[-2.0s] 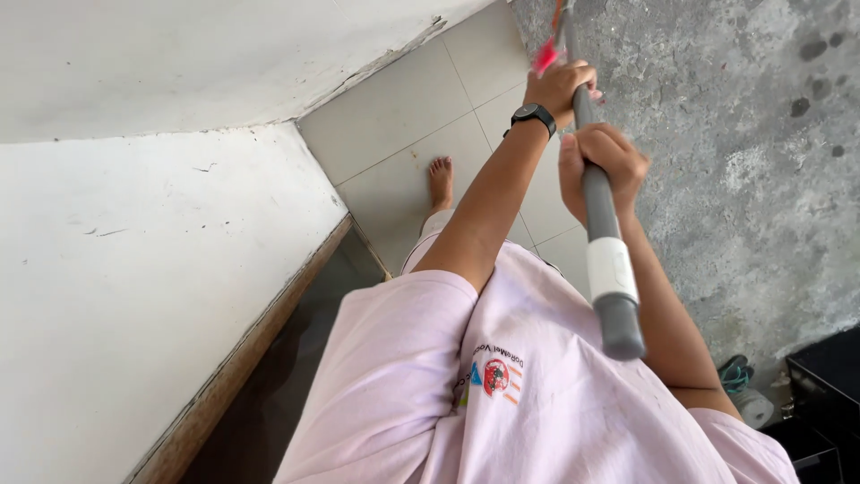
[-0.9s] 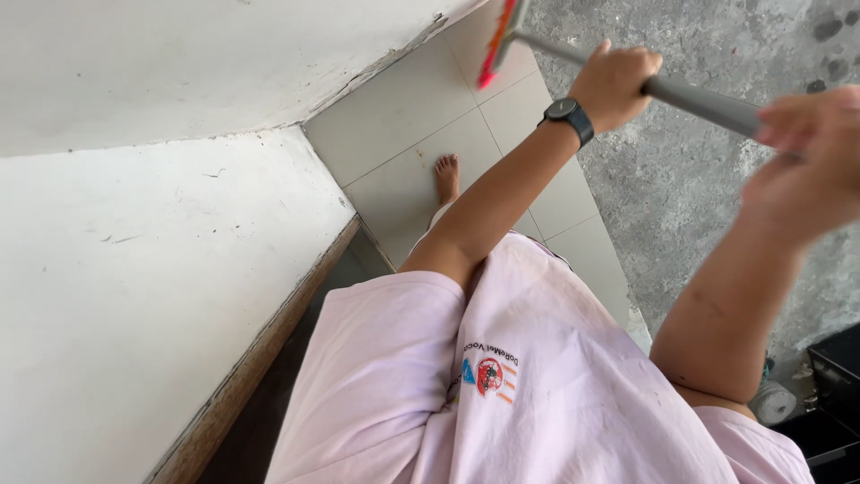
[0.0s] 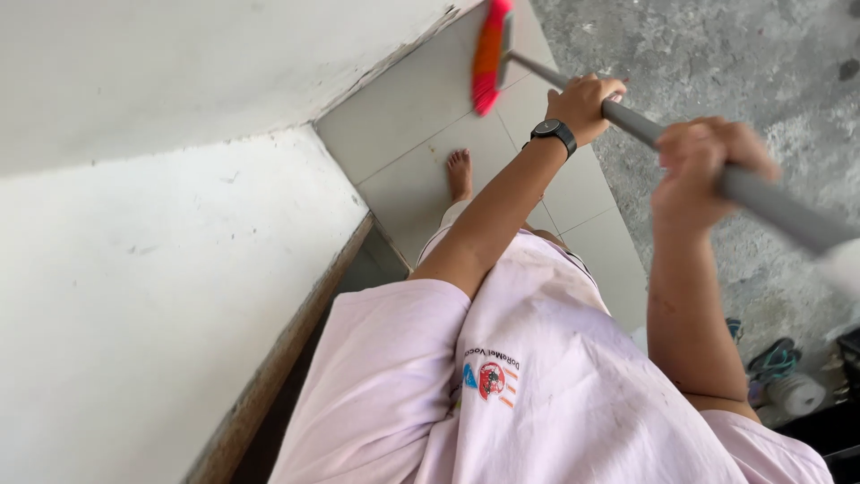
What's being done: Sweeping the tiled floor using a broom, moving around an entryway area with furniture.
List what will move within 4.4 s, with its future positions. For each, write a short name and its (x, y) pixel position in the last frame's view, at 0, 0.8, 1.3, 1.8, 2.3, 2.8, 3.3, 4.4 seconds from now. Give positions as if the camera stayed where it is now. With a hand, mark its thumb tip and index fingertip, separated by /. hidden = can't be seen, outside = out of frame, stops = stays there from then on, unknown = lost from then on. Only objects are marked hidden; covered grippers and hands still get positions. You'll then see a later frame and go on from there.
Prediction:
broom with gray handle and pink-orange bristles: (621, 116) (668, 203) (659, 260) (680, 314) (661, 286) (541, 304) (593, 306) (684, 368)
left hand: (611, 103)/(614, 101) (654, 181)/(648, 182) (631, 228)/(649, 224) (646, 270)/(644, 271) (653, 243)/(666, 236) (530, 283)/(529, 284) (599, 265)/(606, 260) (663, 328)/(667, 331)
right hand: (714, 128)/(705, 164) (740, 253)/(722, 276) (731, 331)/(714, 349) (776, 448)/(749, 458) (675, 369)/(679, 385) (628, 359)/(624, 373) (602, 387)/(609, 400) (707, 466)/(688, 474)

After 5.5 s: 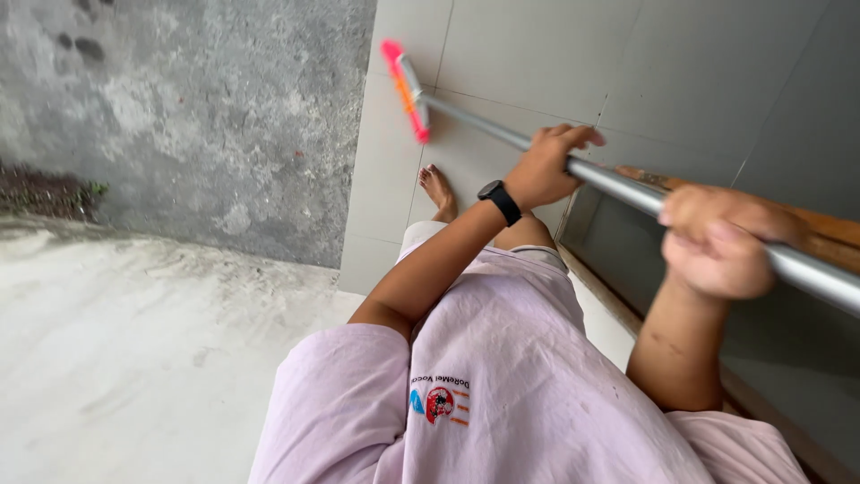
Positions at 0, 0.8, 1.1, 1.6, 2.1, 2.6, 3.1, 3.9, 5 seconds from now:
broom with gray handle and pink-orange bristles: (589, 172) (653, 210) (669, 213) (758, 211) (664, 159) (721, 121) (613, 69) outside outside
left hand: (590, 170)/(601, 142) (621, 195)/(645, 179) (634, 199)/(663, 196) (715, 191)/(731, 188) (629, 150)/(645, 149) (694, 127)/(693, 115) (573, 71)/(599, 62) outside outside
right hand: (724, 232)/(722, 246) (778, 285)/(775, 310) (757, 261)/(758, 288) (845, 271)/(840, 297) (763, 190)/(754, 209) (792, 133)/(792, 159) (705, 58)/(691, 84) outside outside

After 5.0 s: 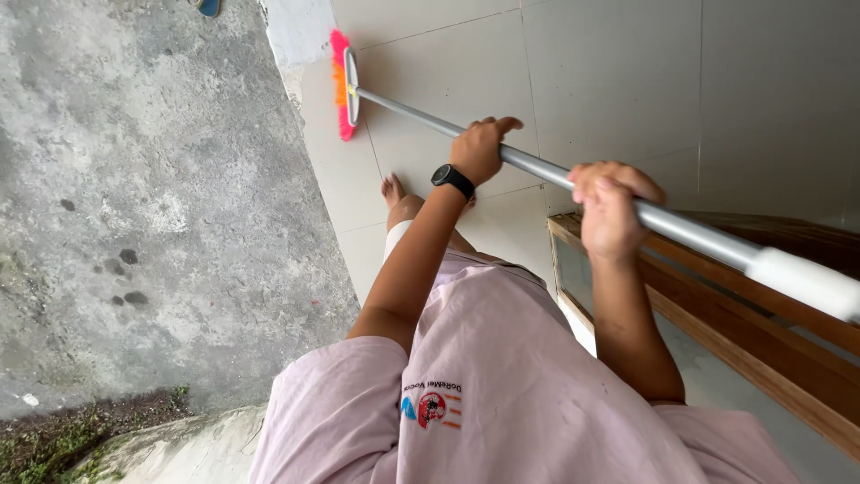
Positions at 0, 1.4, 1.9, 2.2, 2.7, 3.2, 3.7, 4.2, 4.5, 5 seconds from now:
broom with gray handle and pink-orange bristles: (524, 161) (418, 12) (417, 6) (408, 15) outside outside outside outside outside outside
left hand: (498, 144)/(521, 123) (445, 30)/(462, 13) (421, 24)/(436, 12) (423, 38)/(447, 27) outside outside outside outside outside outside
right hand: (611, 184)/(609, 199) outside/(396, 11) outside/(461, 12) outside/(395, 6) outside outside outside outside outside outside

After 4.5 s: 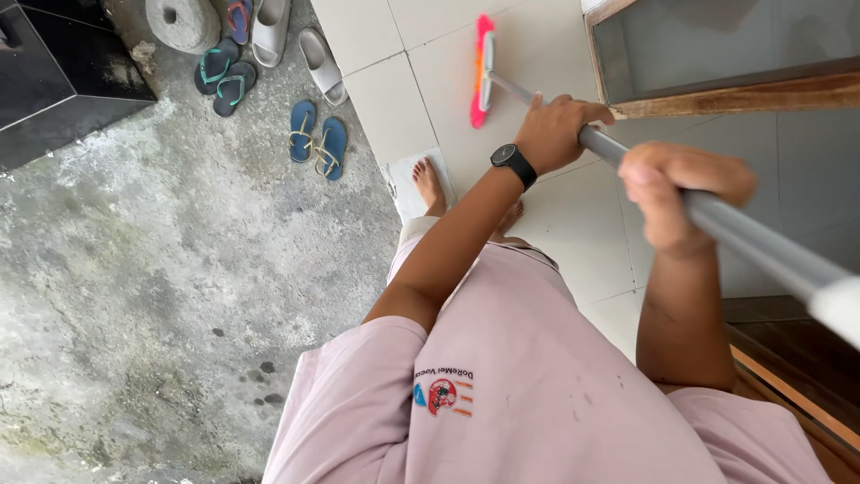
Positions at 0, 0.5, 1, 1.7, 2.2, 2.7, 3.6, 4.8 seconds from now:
broom with gray handle and pink-orange bristles: (601, 144) (502, 127) (549, 47) outside outside outside outside outside
left hand: (589, 132)/(604, 124) (499, 121)/(517, 112) (549, 57)/(567, 35) outside outside outside outside outside
right hand: (640, 163)/(643, 189) (519, 127)/(532, 164) (559, 27)/(577, 73) outside outside outside outside outside

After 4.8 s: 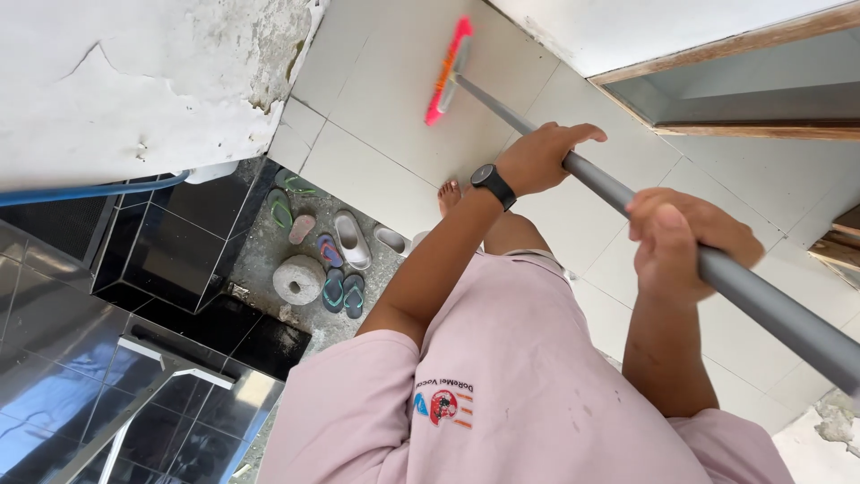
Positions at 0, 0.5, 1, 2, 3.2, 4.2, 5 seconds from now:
broom with gray handle and pink-orange bristles: (589, 173) (561, 112) (708, 146) (564, 195) (550, 216) (454, 396) (455, 349)
left hand: (564, 164)/(600, 139) (534, 106)/(555, 94) (660, 149)/(685, 142) (546, 187)/(557, 197) (532, 205)/(539, 215) (441, 381)/(443, 390) (449, 319)/(458, 334)
right hand: (663, 202)/(658, 237) (624, 116)/(607, 147) outside (616, 244)/(578, 259) (593, 267)/(549, 272) (485, 434)/(453, 434) (461, 425)/(441, 421)

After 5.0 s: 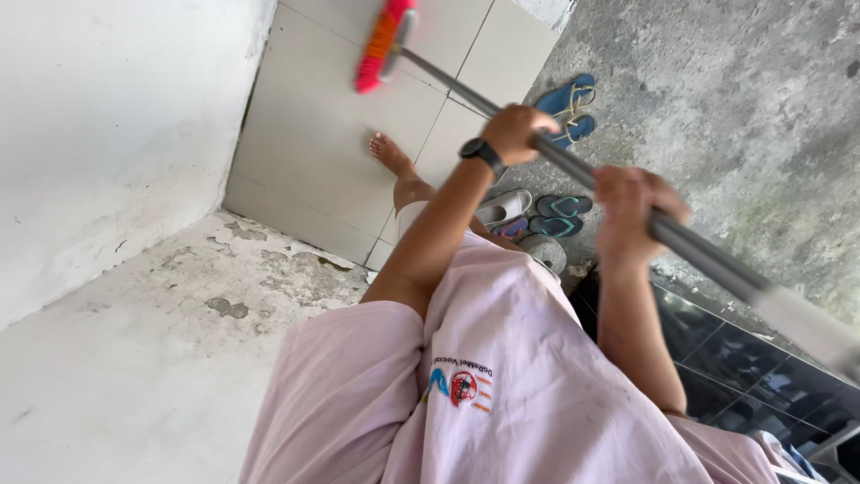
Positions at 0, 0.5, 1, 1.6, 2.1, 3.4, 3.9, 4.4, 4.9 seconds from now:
broom with gray handle and pink-orange bristles: (555, 155) (669, 194) (626, 215) (612, 210) (634, 249) (436, 234) (400, 235) (392, 226) (526, 233)
left hand: (536, 146)/(556, 133) (662, 177)/(667, 168) (621, 194)/(631, 193) (601, 190)/(599, 192) (646, 217)/(646, 203) (484, 206)/(488, 203) (406, 215)/(402, 193) (395, 198)/(407, 178) (550, 228)/(560, 217)
right hand: (633, 173)/(620, 202) (807, 278)/(786, 298) (698, 252)/(700, 276) (739, 260)/(733, 285) (715, 342)/(711, 345) (379, 300)/(401, 311) (472, 242)/(489, 254) (399, 259)/(413, 287) (500, 266)/(514, 289)

